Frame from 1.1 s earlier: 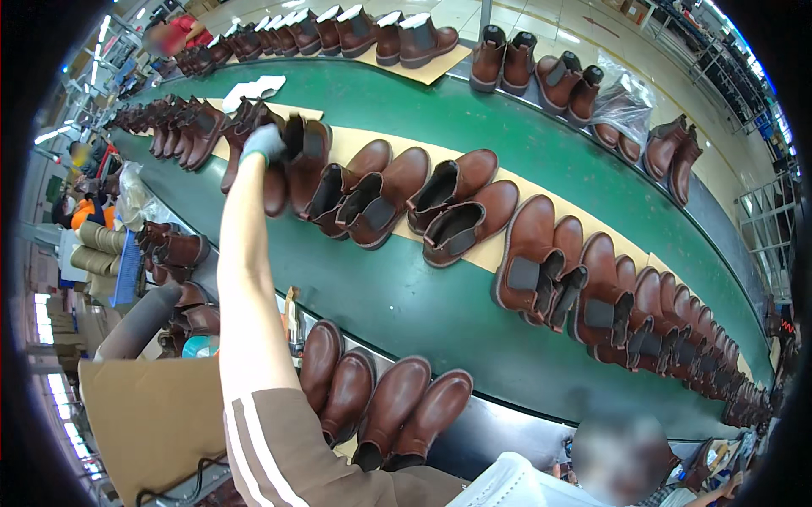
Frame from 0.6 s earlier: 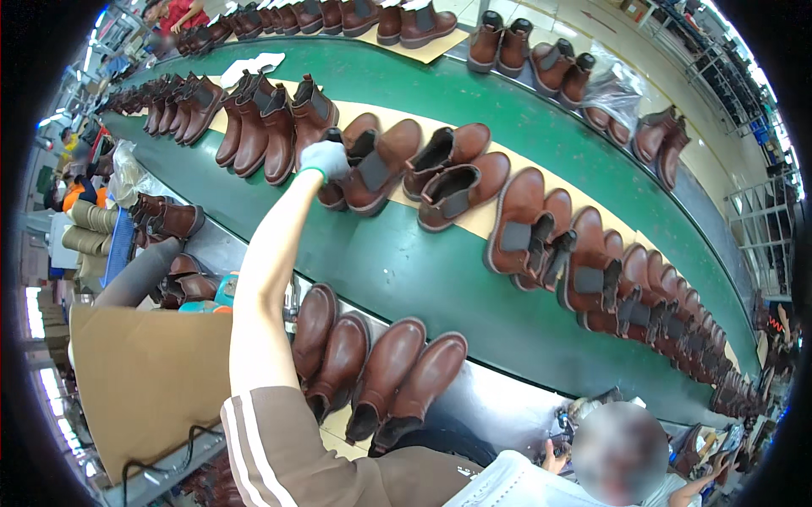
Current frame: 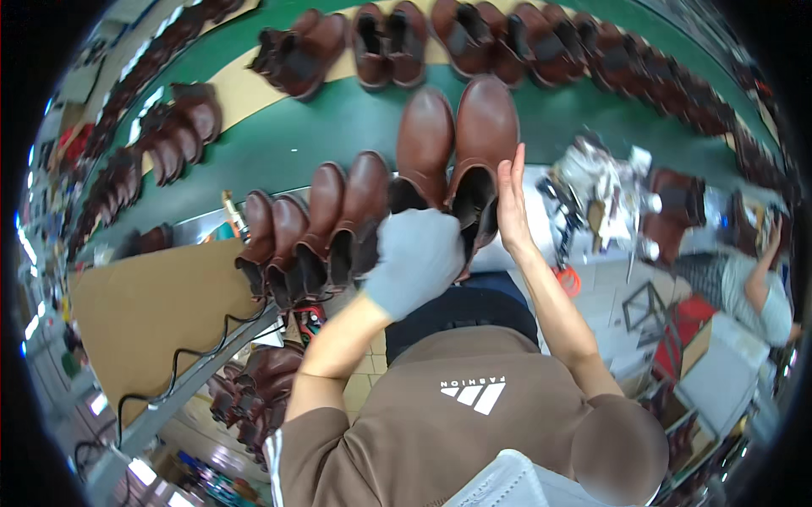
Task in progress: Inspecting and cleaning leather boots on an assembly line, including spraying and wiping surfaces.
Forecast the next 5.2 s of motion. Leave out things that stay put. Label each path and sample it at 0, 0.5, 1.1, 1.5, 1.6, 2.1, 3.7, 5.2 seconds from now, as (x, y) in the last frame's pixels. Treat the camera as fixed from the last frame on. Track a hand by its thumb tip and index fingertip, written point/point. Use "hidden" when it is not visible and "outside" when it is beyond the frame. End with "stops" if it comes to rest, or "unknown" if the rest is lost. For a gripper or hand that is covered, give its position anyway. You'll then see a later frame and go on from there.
brown leather Chelsea boot: (422, 158) (448, 223) (450, 208) (446, 208) (438, 212) (439, 211) (451, 211) (451, 211)
brown leather Chelsea boot: (482, 158) (489, 220) (501, 204) (490, 204) (485, 206) (488, 209) (483, 191) (494, 199)
left hand: (441, 240)/(425, 242) (406, 217)/(424, 227) (407, 202)/(441, 201) (436, 187)/(430, 193) (455, 186)/(418, 178) (447, 183)/(415, 162) (488, 234)/(487, 238) (519, 252)/(512, 261)
right hand: (510, 171)/(521, 150) (522, 210)/(512, 214) (578, 217)/(533, 205) (537, 203)/(515, 207) (520, 194)/(510, 196) (483, 186)/(508, 161) (522, 234)/(531, 210) (546, 214)/(540, 221)

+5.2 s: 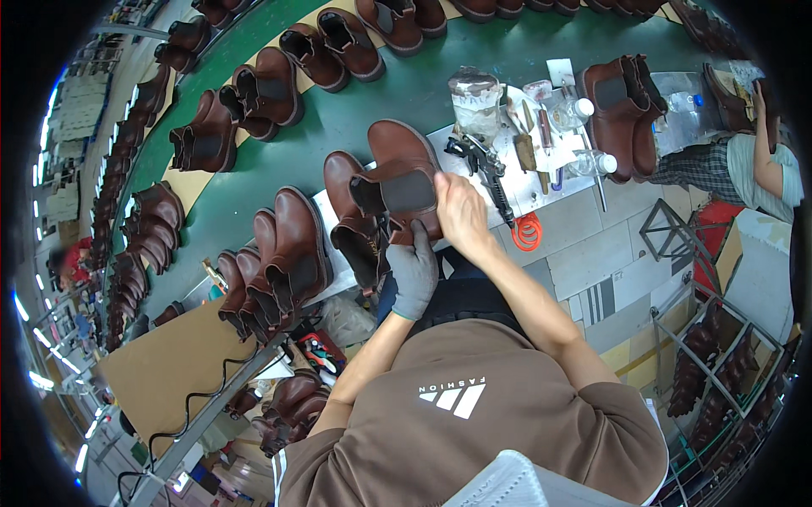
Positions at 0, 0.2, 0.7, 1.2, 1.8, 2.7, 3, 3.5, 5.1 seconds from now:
brown leather Chelsea boot: (351, 215) (351, 215) (351, 215) (365, 216) (356, 208) (400, 196) (404, 194) (411, 189) (404, 189)
brown leather Chelsea boot: (403, 180) (405, 179) (421, 183) (433, 186) (418, 182) (440, 164) (439, 161) (447, 160) (437, 153)
spray gun with wrapped paint cup: (478, 136) (478, 136) (478, 136) (478, 136) (478, 136) (495, 136) (492, 112) (449, 92) (430, 93)
left hand: (422, 225)/(427, 236) (423, 220)/(426, 238) (409, 255)/(411, 253) (357, 187)/(331, 175) (341, 180)/(317, 156) (379, 158)/(383, 143) (386, 153)/(388, 134) (394, 153)/(395, 134) (381, 154)/(382, 131)
right hand: (443, 174)/(451, 181) (443, 161)/(454, 182) (447, 174)/(453, 182) (414, 172)/(430, 134) (397, 169)/(418, 114) (487, 181)/(495, 173) (466, 187)/(470, 165) (418, 192)/(443, 175) (400, 185)/(420, 149)

